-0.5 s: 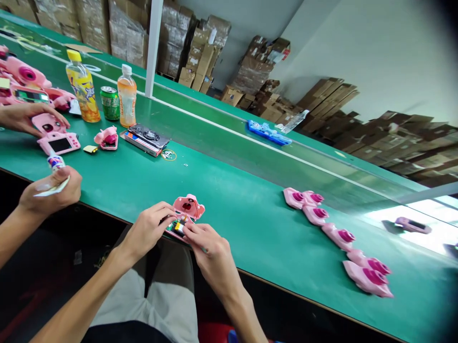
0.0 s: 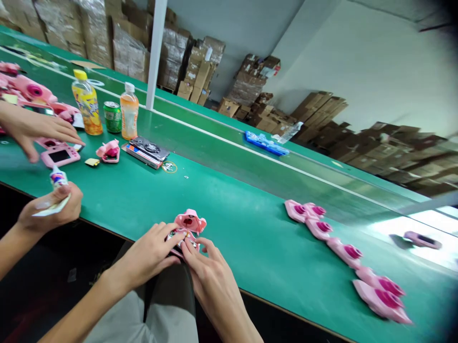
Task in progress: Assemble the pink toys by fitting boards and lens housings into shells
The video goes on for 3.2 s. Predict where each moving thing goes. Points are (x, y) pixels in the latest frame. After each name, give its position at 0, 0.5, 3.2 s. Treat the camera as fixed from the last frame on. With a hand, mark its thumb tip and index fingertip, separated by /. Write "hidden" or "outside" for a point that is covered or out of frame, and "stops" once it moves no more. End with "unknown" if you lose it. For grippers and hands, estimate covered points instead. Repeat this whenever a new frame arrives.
pink toy camera shell with circuit board: (181, 243) (183, 242) (160, 214)
pink toy camera front shell with lens housing: (190, 222) (190, 222) (177, 206)
left hand: (176, 253)/(187, 234) (174, 251)/(189, 237) (157, 211)/(155, 191)
right hand: (190, 256)/(176, 238) (180, 203)/(194, 219) (169, 191)/(191, 211)

